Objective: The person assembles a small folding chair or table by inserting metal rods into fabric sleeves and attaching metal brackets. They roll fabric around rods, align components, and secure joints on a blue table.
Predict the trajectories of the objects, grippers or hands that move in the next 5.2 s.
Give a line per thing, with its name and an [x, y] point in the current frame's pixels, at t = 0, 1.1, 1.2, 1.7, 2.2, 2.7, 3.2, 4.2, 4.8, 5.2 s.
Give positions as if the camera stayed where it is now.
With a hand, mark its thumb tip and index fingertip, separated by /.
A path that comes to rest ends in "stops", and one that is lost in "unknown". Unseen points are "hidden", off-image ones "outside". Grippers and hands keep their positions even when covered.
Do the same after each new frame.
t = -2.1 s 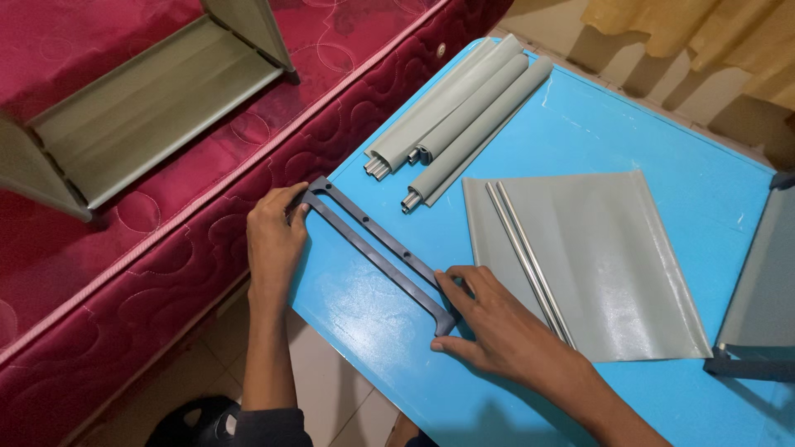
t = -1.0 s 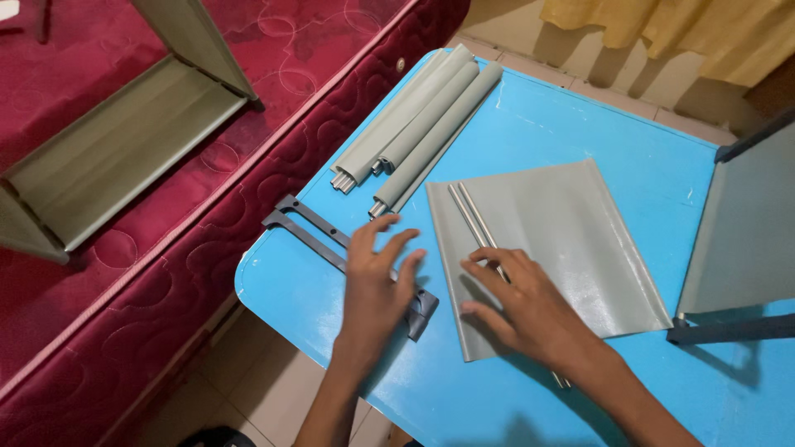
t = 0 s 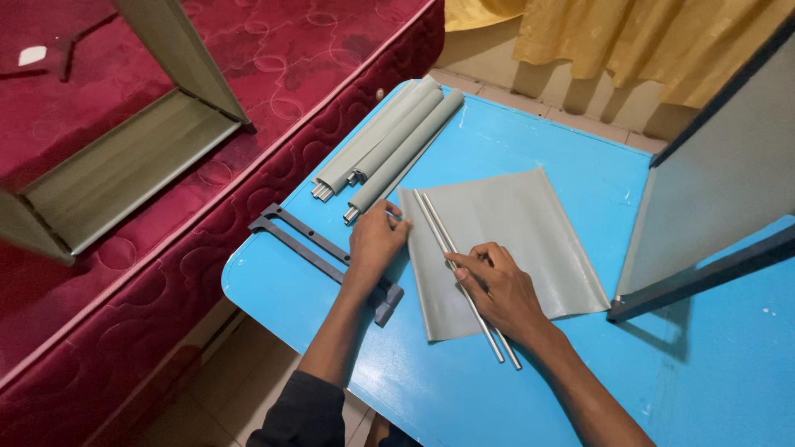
silver metal rod: [455, 271] [435, 266] [430, 265] [423, 269] [420, 272] [421, 274] [439, 284] [461, 299] [464, 302] [467, 305]
silver metal rod: [467, 272] [460, 270] [460, 270] [460, 270] [469, 269] [469, 261] [465, 256] [468, 292] [469, 298] [472, 301]
left hand: [408, 222]/[396, 216] [402, 223]/[391, 210] [402, 225]/[391, 210] [406, 229]/[401, 203] [399, 231]/[414, 224] [404, 247]/[414, 230] [405, 251]/[413, 246] [434, 301]/[440, 295] stops
right hand: [457, 273]/[449, 259] [437, 277]/[453, 277] [430, 278]/[443, 277] [424, 282]/[420, 263] [447, 266]/[446, 251] [460, 272]/[458, 250] [467, 266]/[463, 250] [485, 309]/[474, 292] [517, 332]/[502, 306] [509, 330]/[507, 312]

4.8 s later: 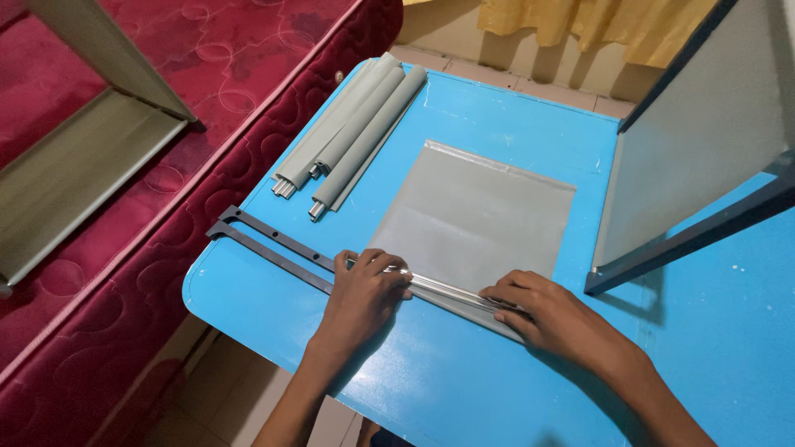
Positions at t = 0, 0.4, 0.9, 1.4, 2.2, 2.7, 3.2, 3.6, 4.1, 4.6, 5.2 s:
gray fabric sheet: [473, 233] [477, 231] [482, 232] [489, 234] [502, 242] [516, 264] [507, 272] stops
left hand: [408, 293]/[408, 285] [411, 290]/[414, 283] [412, 280]/[411, 282] [426, 275]/[419, 274] [420, 285]/[417, 275] [452, 320]/[442, 310] [450, 340]/[443, 328] [449, 327]/[440, 320] [446, 330]/[440, 320] [445, 323]/[443, 313] [459, 341]/[458, 320]
right hand: [496, 318]/[480, 292] [489, 316]/[486, 297] [483, 328]/[485, 309] [500, 306]/[504, 302] [520, 329]/[523, 313] [557, 353]/[560, 335] [576, 329]/[594, 265] [590, 325]/[638, 267] [571, 348]/[571, 313] [568, 347]/[563, 325] [563, 361]/[566, 339]

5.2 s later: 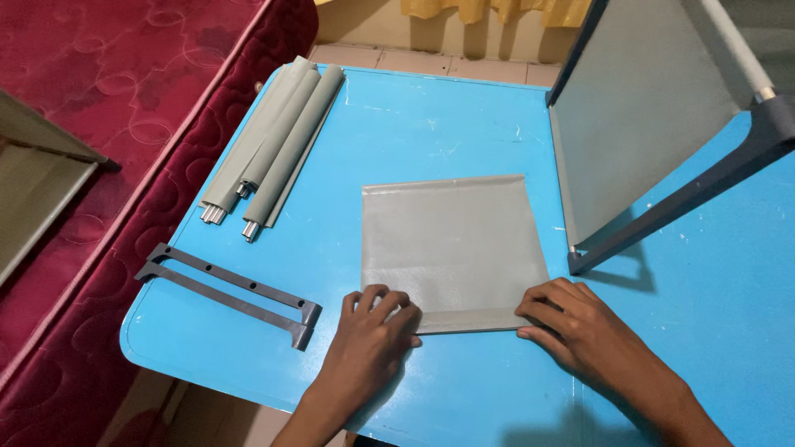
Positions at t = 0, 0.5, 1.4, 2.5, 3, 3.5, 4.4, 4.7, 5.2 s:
gray fabric sheet: [451, 257] [451, 255] [453, 255] [455, 263] [456, 262] [459, 262] [463, 260] stops
left hand: [417, 342]/[413, 321] [411, 330]/[420, 317] [413, 335]/[423, 318] [425, 341]/[424, 327] [427, 340]/[428, 315] [421, 326]/[421, 318] [420, 316]/[423, 305] [423, 318]/[425, 297] [426, 313]/[418, 295]
right hand: [521, 339]/[520, 316] [521, 332]/[513, 312] [515, 332]/[513, 311] [510, 339]/[477, 313] [509, 343]/[482, 309] [511, 328]/[494, 308] [504, 325]/[500, 306] [509, 316]/[506, 300] [504, 320]/[509, 303]

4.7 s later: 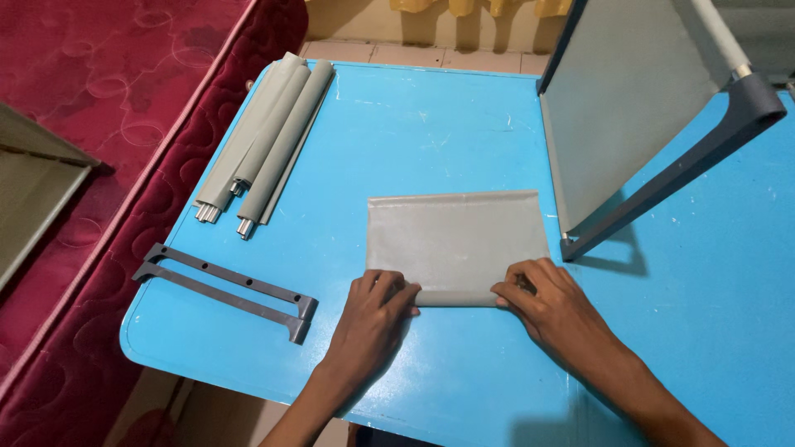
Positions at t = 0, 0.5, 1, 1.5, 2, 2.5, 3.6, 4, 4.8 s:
gray fabric sheet: [457, 252] [457, 251] [460, 257] [463, 258] [460, 259] [457, 263] [455, 269] [454, 271] [455, 281]
left hand: [415, 310]/[416, 290] [418, 306]/[410, 288] [406, 300]/[408, 290] [423, 306]/[430, 281] [430, 309]/[431, 278] [425, 306]/[427, 275] [420, 300]/[424, 280] stops
right hand: [501, 306]/[498, 290] [495, 309]/[501, 292] [497, 304]/[502, 292] [500, 306]/[503, 281] [501, 301]/[503, 279] [556, 290]/[529, 268] [517, 330]/[529, 306] [512, 327]/[515, 293] [510, 325]/[504, 303]

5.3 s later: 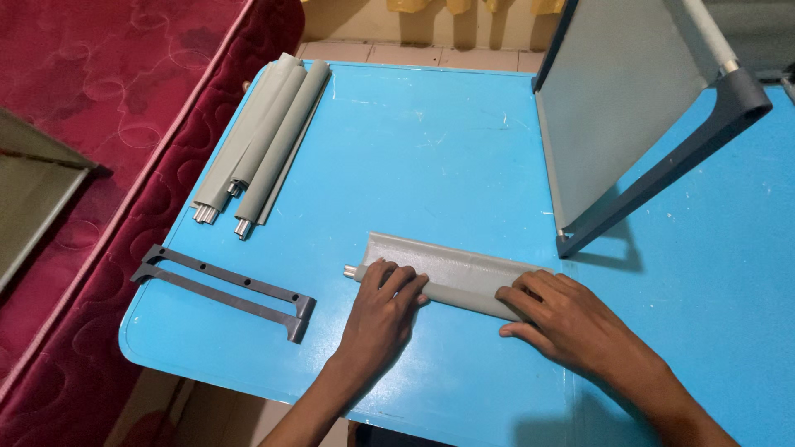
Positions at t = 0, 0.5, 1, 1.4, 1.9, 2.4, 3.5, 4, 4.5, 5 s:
gray fabric sheet: [453, 279] [448, 280] [450, 282] [451, 279] [455, 282] [459, 283] [413, 264] [338, 208] [302, 186] [299, 158]
left hand: [425, 296]/[425, 278] [423, 297]/[422, 284] [424, 298]/[424, 269] [428, 303]/[427, 272] [430, 301]/[432, 269] [437, 297]/[435, 259] [387, 267]/[388, 243] [319, 233]/[315, 225] [295, 227]/[289, 195] [299, 193]/[296, 178]
right hand: [503, 336]/[499, 297] [504, 321]/[501, 304] [500, 318]/[491, 292] [503, 314]/[493, 286] [504, 309]/[498, 291] [509, 297]/[496, 272] [463, 268]/[450, 245] [377, 217]/[365, 188] [318, 204]/[311, 179] [309, 166]/[300, 149]

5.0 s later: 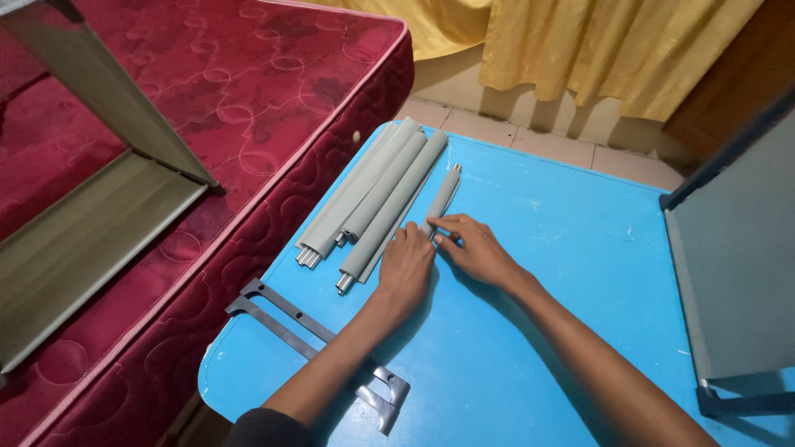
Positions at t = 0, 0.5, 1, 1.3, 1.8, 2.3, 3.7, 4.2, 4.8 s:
gray fabric sheet: [426, 227] [420, 210] [416, 210] [419, 209] [426, 205] [428, 206] [456, 262] [478, 268] [480, 278]
left hand: [415, 261]/[415, 244] [406, 250]/[410, 242] [396, 248]/[403, 237] [406, 253]/[407, 244] [410, 249]/[413, 232] [418, 250]/[410, 234] [429, 264]/[426, 264] [422, 264]/[428, 250] [414, 265]/[420, 252]
right hand: [437, 239]/[430, 220] [433, 217]/[431, 197] [427, 227]/[428, 201] [428, 230]/[428, 203] [432, 237]/[429, 207] [432, 238]/[430, 207] [466, 268]/[451, 258] [454, 300]/[449, 272] [446, 315]/[443, 294]

